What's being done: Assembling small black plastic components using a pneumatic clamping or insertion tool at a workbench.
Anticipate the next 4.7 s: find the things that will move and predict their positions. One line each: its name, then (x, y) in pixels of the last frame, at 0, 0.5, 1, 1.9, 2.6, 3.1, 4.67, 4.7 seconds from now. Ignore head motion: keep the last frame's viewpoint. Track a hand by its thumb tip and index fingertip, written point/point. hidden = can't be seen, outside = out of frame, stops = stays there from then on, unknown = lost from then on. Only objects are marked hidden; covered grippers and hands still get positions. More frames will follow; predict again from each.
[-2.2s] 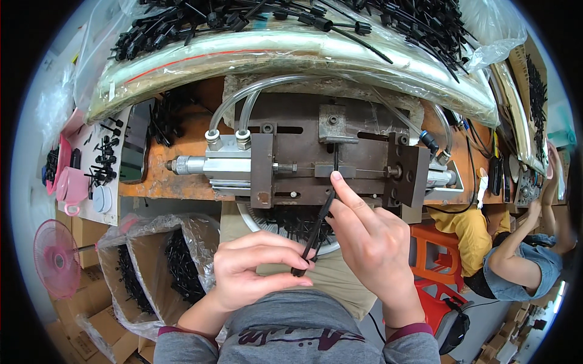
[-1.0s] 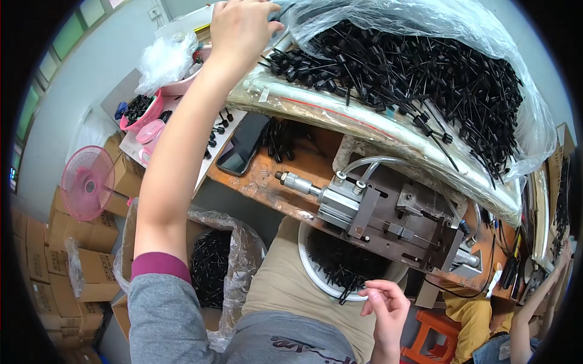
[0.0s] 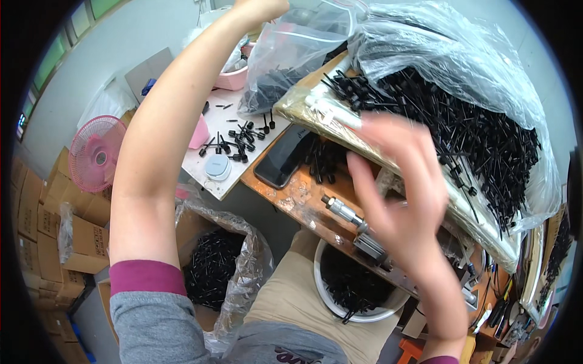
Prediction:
clear zip bag of black parts: (287, 59) (289, 58) (331, 55) stops
black plastic stem with knob: hidden hidden hidden (492, 199) (451, 298) (408, 284) (489, 293) (488, 292)
left hand: (272, 4)/outside (253, 1)/outside (357, 26)/(374, 12) (399, 317)/(418, 311) (392, 296)/(405, 287) (392, 296)/(410, 284) (390, 327)/(413, 312) (389, 327)/(412, 312)
right hand: (361, 162)/(366, 133) (343, 53)/(343, 57) (417, 105)/(414, 81) (490, 195)/(492, 189) (448, 300)/(454, 284) (402, 301)/(414, 293) (490, 295)/(490, 295) (487, 293)/(487, 294)

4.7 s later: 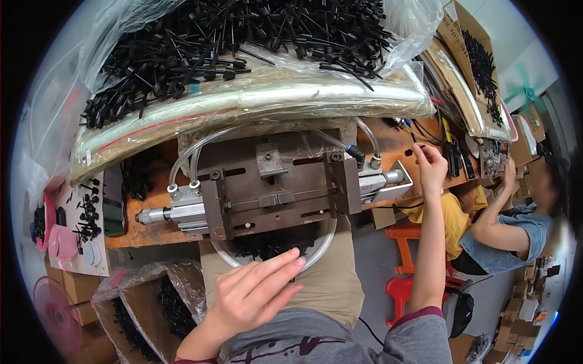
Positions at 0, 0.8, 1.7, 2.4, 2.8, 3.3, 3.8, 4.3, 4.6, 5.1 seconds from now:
bunch of black plastic stems: hidden (350, 58) (322, 95) (328, 235) (363, 236) (346, 231) (362, 229) (364, 236) (365, 241) (351, 255)
black plastic stem with knob: hidden hidden hidden (285, 241) (279, 193) (278, 191) hidden hidden hidden hidden
black plastic stem with knob: hidden hidden hidden hidden hidden hidden (287, 222) (277, 194) stops
left hand: (297, 285)/(299, 260) (288, 288)/(292, 270) (270, 266)/(264, 247) (286, 274)/(284, 251) (282, 244)/(282, 230) (280, 245)/(282, 227) (282, 265)/(286, 249) (287, 243)/(282, 227) stops
right hand: (414, 146)/(415, 146) (352, 68)/(348, 53) (308, 91)/(302, 94) (319, 235)/(310, 224) (332, 236)/(341, 226) (349, 228)/(340, 225) (359, 228)/(348, 222) (350, 238)/(349, 225) (339, 245)/(349, 231) (333, 247)/(337, 242)

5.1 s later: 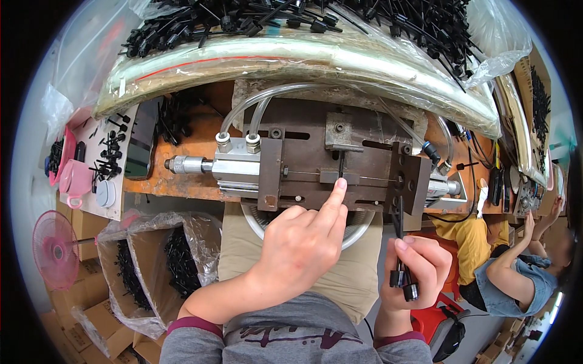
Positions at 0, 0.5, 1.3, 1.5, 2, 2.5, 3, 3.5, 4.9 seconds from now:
bunch of black plastic stems: (402, 259) (370, 252) (402, 267) (393, 257) (357, 212) (340, 170) hidden hidden hidden
black plastic stem with knob: (342, 170) (336, 201) hidden hidden hidden hidden hidden hidden hidden
black plastic stem with knob: hidden hidden (341, 170) (341, 170) (334, 225) hidden hidden hidden hidden
left hand: (333, 227)/(334, 212) (347, 273)/(354, 256) (331, 225)/(331, 218) (330, 226)/(332, 218) (315, 268)/(323, 255) (303, 271)/(307, 263) (310, 257)/(318, 232) (314, 270)/(322, 247) (316, 270)/(324, 250)
right hand: (384, 245)/(396, 242) (359, 252)/(365, 230) (362, 276)/(410, 226) (355, 272)/(396, 237) (346, 245)/(353, 231) (338, 225)/(340, 212) (336, 198)/(348, 182) (279, 14)/outside (351, 32)/outside

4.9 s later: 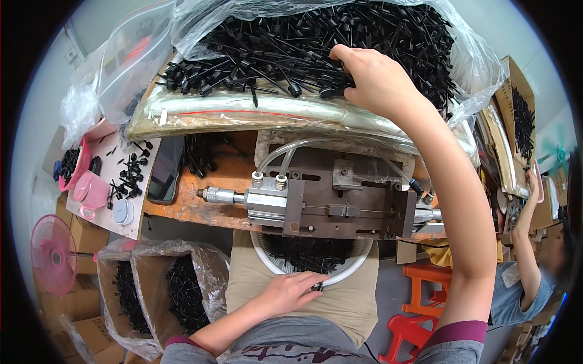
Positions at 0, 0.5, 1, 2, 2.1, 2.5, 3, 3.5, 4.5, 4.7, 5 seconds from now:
bunch of black plastic stems: hidden (376, 66) (383, 55) (416, 96) (403, 153) (368, 234) (379, 235) (396, 242) (382, 254) stops
black plastic stem with knob: hidden hidden hidden hidden hidden hidden hidden (344, 270) (347, 277) (347, 278) (339, 249)
left hand: (321, 294)/(328, 276) (322, 296)/(327, 277) (322, 297)/(331, 270) (319, 290)/(333, 271) (319, 280)/(324, 253) (325, 276)/(345, 257) (343, 304)/(352, 284) (336, 304)/(343, 289) (329, 310)/(337, 292) (330, 310)/(338, 291) (329, 286)/(334, 267)
right hand: (354, 91)/(338, 61) (369, 79)/(371, 54) (371, 62)/(377, 62) (418, 90)/(405, 85) (401, 141)/(389, 138) (357, 233)/(350, 228) (371, 230)/(365, 225) (395, 233)/(386, 234) (365, 253)/(364, 258) (365, 252)/(363, 256) (377, 245)/(368, 247)

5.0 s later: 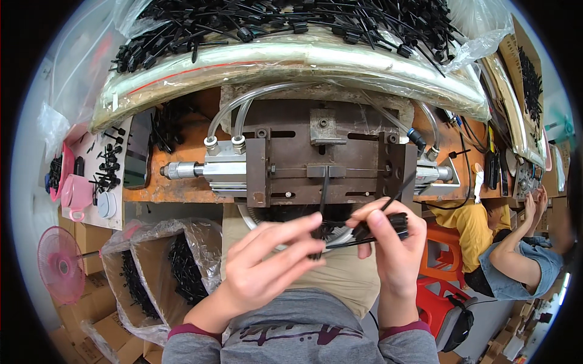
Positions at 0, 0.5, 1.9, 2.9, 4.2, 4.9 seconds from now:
bunch of black plastic stems: (378, 227) (375, 244) (376, 241) (381, 245) (392, 242) (375, 234)
black plastic stem with knob: (322, 218) (327, 165) hidden hidden hidden hidden
black plastic stem with knob: hidden hidden (345, 254) (344, 259) (327, 170) hidden
left hand: (314, 263)/(316, 242) (326, 218)/(328, 202) (325, 295)/(333, 277) (322, 297)/(330, 279) (331, 232)/(332, 213) (321, 243)/(336, 221)
right hand: (368, 213)/(358, 215) (361, 231)/(355, 236) (366, 225)/(350, 220) (362, 234)/(354, 232) (378, 238)/(379, 217) (360, 230)/(359, 210)

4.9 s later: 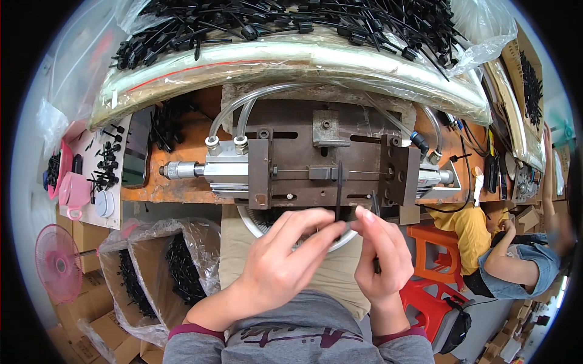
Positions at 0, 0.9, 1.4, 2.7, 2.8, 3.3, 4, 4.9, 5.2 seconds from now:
bunch of black plastic stems: (377, 237) (355, 235) (345, 210) hidden hidden hidden hidden hidden hidden
black plastic stem with knob: (338, 200) (331, 167) (329, 228) hidden hidden hidden hidden hidden hidden
black plastic stem with knob: hidden hidden hidden (328, 276) (329, 276) (287, 237) hidden hidden hidden
black plastic stem with knob: hidden hidden hidden hidden hidden (345, 235) hidden (488, 204) (462, 167)
left hand: (323, 245)/(339, 224) (316, 223)/(327, 206) (308, 268)/(317, 252) (320, 281)/(334, 292) (320, 283)/(335, 292) (319, 251)/(322, 230) unknown
right hand: (363, 233)/(362, 212) (336, 253)/(352, 242) (338, 240)/(342, 226) (350, 239)/(337, 237) (350, 239)/(338, 236) (357, 232)/(356, 220) (356, 240)/(356, 222) (496, 206)/(497, 201) (470, 165)/(474, 164)

